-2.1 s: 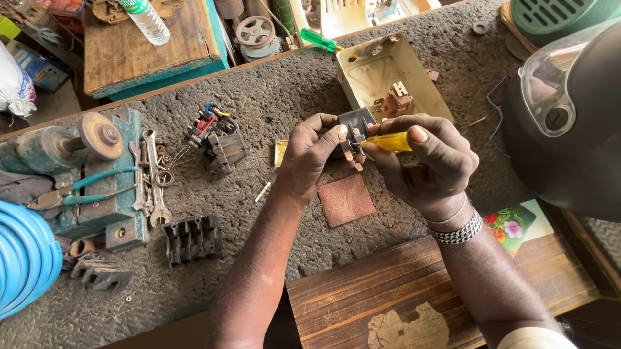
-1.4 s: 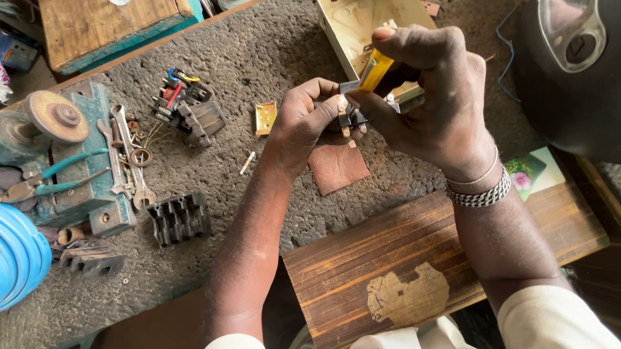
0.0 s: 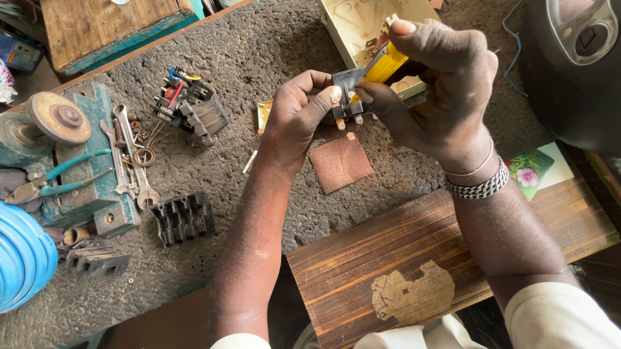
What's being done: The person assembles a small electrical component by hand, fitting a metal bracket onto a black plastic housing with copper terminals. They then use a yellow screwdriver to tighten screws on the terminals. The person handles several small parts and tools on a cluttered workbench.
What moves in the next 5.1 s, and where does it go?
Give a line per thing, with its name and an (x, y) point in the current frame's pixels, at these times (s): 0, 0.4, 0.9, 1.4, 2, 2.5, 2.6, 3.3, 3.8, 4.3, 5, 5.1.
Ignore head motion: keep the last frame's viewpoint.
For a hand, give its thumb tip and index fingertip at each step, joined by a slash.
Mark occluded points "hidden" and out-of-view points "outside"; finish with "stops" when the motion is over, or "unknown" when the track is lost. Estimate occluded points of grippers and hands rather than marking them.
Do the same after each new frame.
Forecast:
yellow screwdriver: (379, 71) (375, 75) (375, 81) (358, 85) (362, 71) (369, 79) (366, 79) (369, 68) (362, 67) (365, 75) (372, 62) (372, 68)
left hand: (339, 87)/(343, 86) (336, 88)/(344, 87) (333, 90)/(339, 89) (334, 89)/(341, 88) (334, 89)/(341, 87) (333, 85)/(337, 86) (332, 85)/(338, 86) (333, 84)/(337, 84) (327, 81)/(332, 81) (335, 87)/(339, 85) stops
right hand: (360, 90)/(409, 29) (350, 90)/(391, 38) (346, 92)/(392, 45) (350, 96)/(374, 44) (347, 106)/(373, 53) (349, 93)/(381, 52) (349, 100)/(379, 51) (355, 85)/(391, 40) (355, 83)/(378, 34) (344, 89)/(382, 41) (354, 82)/(392, 37) (355, 83)/(385, 32)

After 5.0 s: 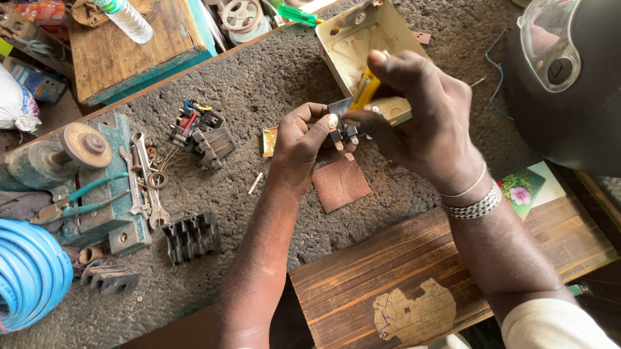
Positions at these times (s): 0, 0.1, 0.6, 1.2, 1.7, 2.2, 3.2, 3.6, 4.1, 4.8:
yellow screwdriver: (364, 93) (365, 98) (361, 96) (355, 107) (355, 99) (358, 99) (357, 115) (342, 110) (355, 111) (378, 100)
black terminal housing with metal bracket: (345, 121) (348, 124) (349, 125) (347, 126) (350, 124) (351, 124) (354, 125) (350, 125) (344, 122) (334, 134)
left hand: (333, 116)/(339, 115) (334, 115)/(340, 115) (337, 117)/(343, 115) (336, 115)/(342, 114) (337, 117)/(343, 116) (340, 116)/(346, 116) (340, 119)/(346, 115) (337, 116)/(346, 113) (329, 117)/(337, 113) (316, 118)/(324, 112)
right hand: (349, 110)/(380, 72) (350, 111)/(374, 68) (350, 113)/(378, 71) (354, 107)/(373, 73) (348, 110)/(377, 69) (347, 117)/(378, 78) (353, 120)/(377, 84) (347, 123)/(373, 79) (348, 126)/(378, 85) (334, 121)/(357, 82)

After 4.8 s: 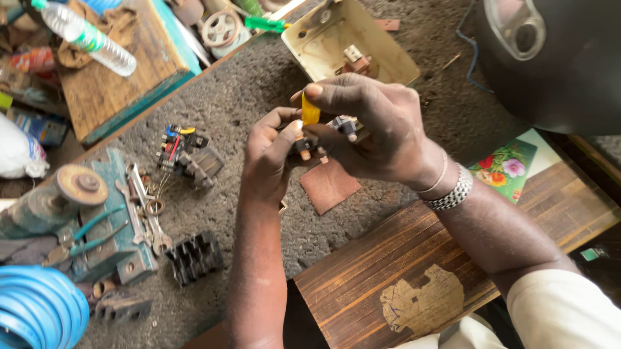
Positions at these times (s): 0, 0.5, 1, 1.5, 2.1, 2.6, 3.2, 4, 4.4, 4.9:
yellow screwdriver: (310, 111) (428, 58) hidden hidden (439, 98) stops
black terminal housing with metal bracket: (318, 136) (314, 121) (328, 135) (340, 150) (349, 154) (353, 172) (385, 142) (387, 125) (382, 130) (377, 116)
left hand: (297, 123)/(305, 115) (275, 99)/(305, 104) (310, 108)/(333, 115) (333, 134)/(337, 126) (344, 138)/(346, 131) (321, 188)/(344, 138) (314, 152)/(302, 131) (390, 179)/(373, 158) (363, 175)/(349, 136) (383, 178)/(346, 128)
right hand: (306, 126)/(317, 85) (424, 62)/(428, 32) (407, 115)/(404, 111) (410, 104)/(406, 100) (387, 133)/(391, 129) (366, 185)/(355, 144) (383, 156)/(381, 113) (393, 156)/(359, 127) (394, 141)/(377, 140) (389, 125)/(364, 135)

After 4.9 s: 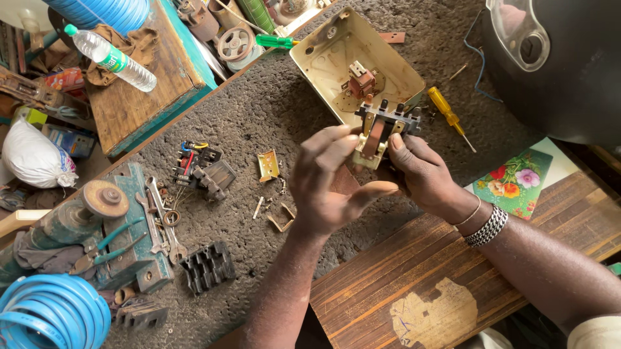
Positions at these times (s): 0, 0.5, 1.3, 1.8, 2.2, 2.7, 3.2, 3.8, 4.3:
black terminal housing with metal bracket: (385, 127) (380, 129) (395, 137) (418, 136) (419, 146) (407, 144) (339, 124) (360, 143) (361, 140)
left hand: (390, 191)/(352, 142) (382, 171)/(352, 145) (359, 155)/(335, 149) (404, 169)/(406, 139) (397, 172)/(411, 151) (381, 158)/(394, 147) (323, 140)/(326, 114) (348, 162)/(344, 138) (350, 157)/(345, 138)
right hand: (397, 136)/(372, 146) (392, 150)/(372, 158) (388, 171)/(393, 94) (394, 150)/(448, 107) (392, 153)/(436, 113) (380, 158)/(420, 107) (388, 223)/(384, 218) (376, 206)/(366, 197) (385, 205)/(372, 198)

